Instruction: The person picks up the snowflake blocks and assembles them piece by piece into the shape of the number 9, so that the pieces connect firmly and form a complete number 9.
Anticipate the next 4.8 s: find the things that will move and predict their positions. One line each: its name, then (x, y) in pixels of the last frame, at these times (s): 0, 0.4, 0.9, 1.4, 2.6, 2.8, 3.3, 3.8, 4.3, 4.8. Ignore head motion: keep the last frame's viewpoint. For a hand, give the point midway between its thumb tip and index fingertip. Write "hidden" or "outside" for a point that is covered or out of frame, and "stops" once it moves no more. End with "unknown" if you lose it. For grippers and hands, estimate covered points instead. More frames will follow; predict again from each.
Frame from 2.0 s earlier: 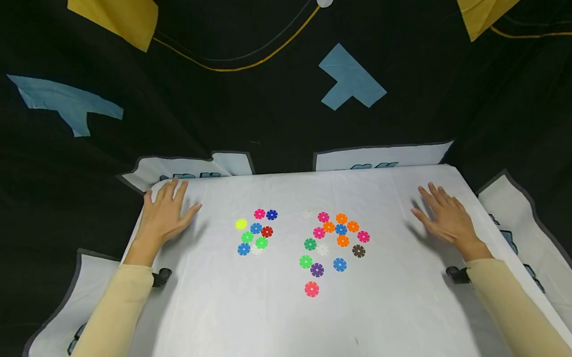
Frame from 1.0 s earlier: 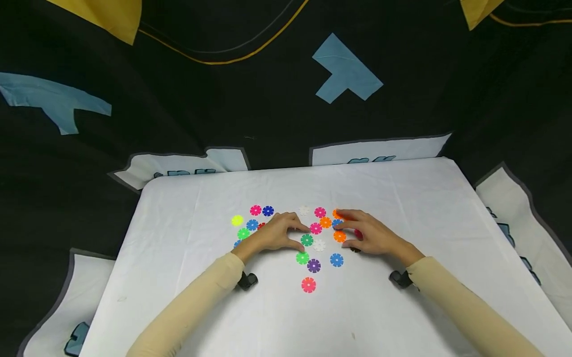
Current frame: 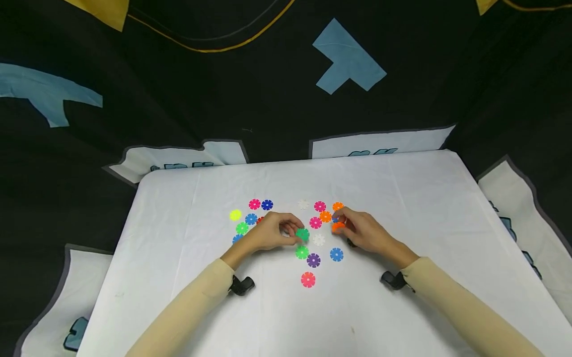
dark green snowflake block: (303, 235) (304, 230) (302, 229) (300, 231) (295, 232) (299, 232) (300, 236) (278, 234) (283, 226) (291, 225)
orange snowflake block: (338, 226) (321, 227) (315, 226) (312, 227) (307, 229) (310, 229) (308, 232) (289, 232) (293, 223) (302, 224)
blue snowflake block: hidden hidden hidden hidden hidden hidden hidden (338, 218) (331, 220) (314, 225)
left hand: (295, 235) (296, 229) (294, 228) (293, 229) (290, 230) (293, 229) (293, 234) (274, 231) (282, 225) (292, 224)
right hand: (327, 227) (311, 230) (304, 229) (301, 232) (299, 229) (304, 231) (304, 232) (326, 221) (321, 221) (305, 220)

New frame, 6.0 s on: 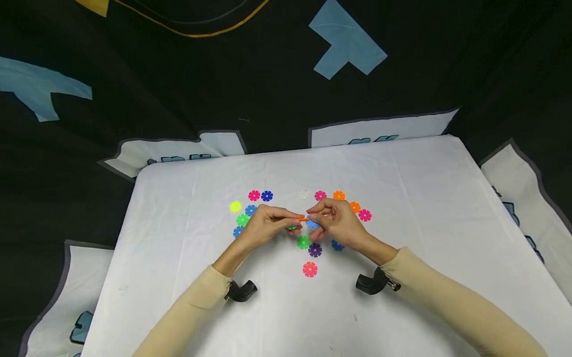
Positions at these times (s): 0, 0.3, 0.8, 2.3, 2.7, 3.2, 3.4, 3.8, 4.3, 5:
dark green snowflake block: (291, 227) (292, 226) (270, 224) (283, 224) (281, 221) (280, 224) (280, 223) (281, 222) (288, 233) (285, 228)
orange snowflake block: (301, 219) (300, 217) (280, 217) (292, 215) (292, 215) (291, 219) (292, 217) (292, 218) (295, 219) (291, 213)
blue snowflake block: (312, 222) (311, 221) (290, 215) (303, 213) (302, 212) (300, 215) (300, 213) (301, 214) (304, 213) (300, 210)
orange snowflake block: (354, 207) (354, 207) hidden (317, 212) (316, 212) stops
left hand: (294, 220) (294, 218) (275, 217) (290, 213) (292, 213) (294, 215) (295, 215) (294, 215) (300, 216) (297, 212)
right hand: (302, 215) (300, 213) (332, 202) (306, 215) stops

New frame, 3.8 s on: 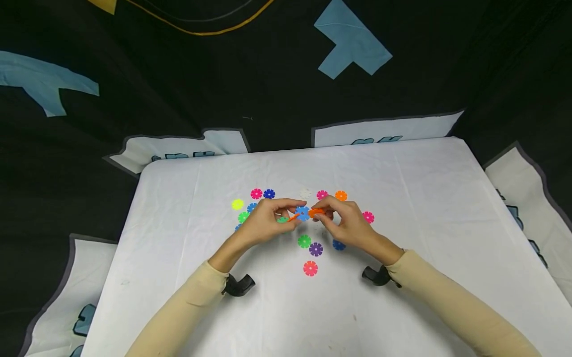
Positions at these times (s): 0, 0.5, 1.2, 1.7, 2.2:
dark green snowflake block: (282, 221) (289, 231) (287, 227) (266, 225) (270, 226)
orange snowflake block: (294, 217) (297, 218) (293, 213) (272, 209) (277, 209)
blue snowflake block: (303, 213) (306, 213) (302, 209) (280, 205) (286, 206)
orange snowflake block: (316, 212) (316, 212) (314, 210) (292, 204) (297, 204)
left hand: (296, 215) (302, 215) (299, 211) (281, 207) (286, 207)
right hand: (306, 214) (308, 216) (307, 217) (360, 216) (362, 221)

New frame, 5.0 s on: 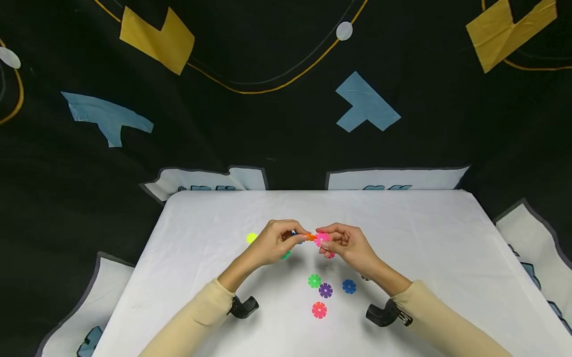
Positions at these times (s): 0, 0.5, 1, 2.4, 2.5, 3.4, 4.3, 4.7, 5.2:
dark green snowflake block: (285, 255) (288, 252) (288, 254) (282, 258) (282, 257) (291, 263) stops
brown snowflake block: (365, 277) (365, 277) (365, 277) (361, 261) (358, 253) (333, 234) stops
left hand: (303, 239) (304, 234) (304, 237) (305, 235) (305, 234) (314, 236) stops
right hand: (312, 237) (311, 235) (328, 233) (354, 263) (348, 257) (322, 237) stops

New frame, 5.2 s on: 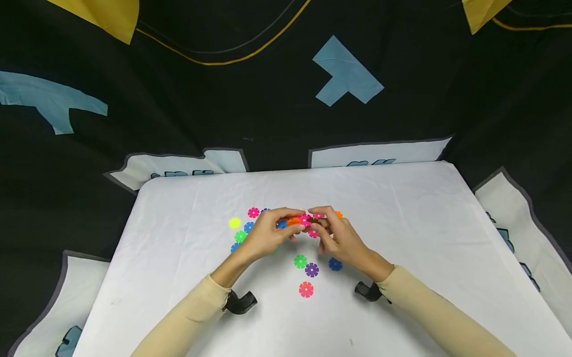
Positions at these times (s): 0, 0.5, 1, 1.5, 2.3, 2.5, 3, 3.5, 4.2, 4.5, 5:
dark green snowflake block: (275, 249) (272, 250) (277, 251) (279, 260) (276, 259) (275, 256) (274, 251) stops
blue snowflake block: (282, 224) (280, 226) (284, 227) (279, 237) (277, 238) (273, 229) (274, 227) (273, 225) (275, 231) stops
orange snowflake block: (294, 221) (291, 224) (296, 225) (286, 223) (284, 225) (283, 226) stops
pink snowflake block: (305, 220) (303, 224) (306, 223) (292, 218) (286, 218) (288, 216) (290, 220) stops
brown snowflake block: (315, 220) (313, 227) (316, 221) (304, 215) (300, 218) (301, 219) (304, 224) stops
orange snowflake block: (339, 214) (339, 214) (339, 214) (339, 214) (332, 216) (327, 216) (316, 225) (316, 225) (314, 223) stops
right hand: (305, 222) (305, 227) (310, 223) (326, 218) (326, 215) (318, 216) (308, 226) stops

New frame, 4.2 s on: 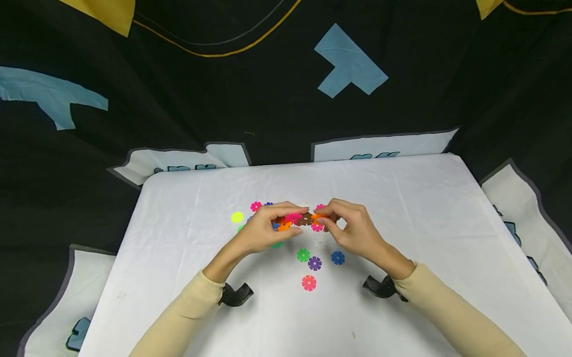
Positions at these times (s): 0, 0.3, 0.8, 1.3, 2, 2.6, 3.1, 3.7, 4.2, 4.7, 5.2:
orange snowflake block: hidden hidden hidden hidden (281, 238) (283, 239) (285, 241) (281, 244) (281, 245) (267, 241) (266, 241)
orange snowflake block: (285, 226) (285, 224) (285, 225) (288, 225) (292, 217) (292, 219) (292, 223) hidden hidden hidden hidden
pink snowflake block: (294, 217) (293, 217) (293, 219) (297, 218) (299, 211) (300, 213) (300, 219) (296, 218) (293, 221) (279, 218) (275, 214)
brown snowflake block: (306, 219) (304, 220) (305, 222) (309, 219) (311, 211) (312, 213) (311, 218) (308, 218) (306, 221) (291, 216) (289, 211)
orange snowflake block: (316, 218) (315, 218) (313, 220) (317, 217) (322, 210) (323, 211) (320, 214) (318, 217) (317, 220) (303, 214) (300, 210)
left hand: (298, 221) (299, 221) (302, 224) (301, 220) (293, 214) (299, 216) (303, 219) (304, 220) (304, 223) (291, 217) (288, 215)
right hand: (310, 220) (309, 220) (308, 219) (311, 217) (312, 209) (313, 210) (313, 214) (311, 216) (313, 222) (321, 220) (324, 221)

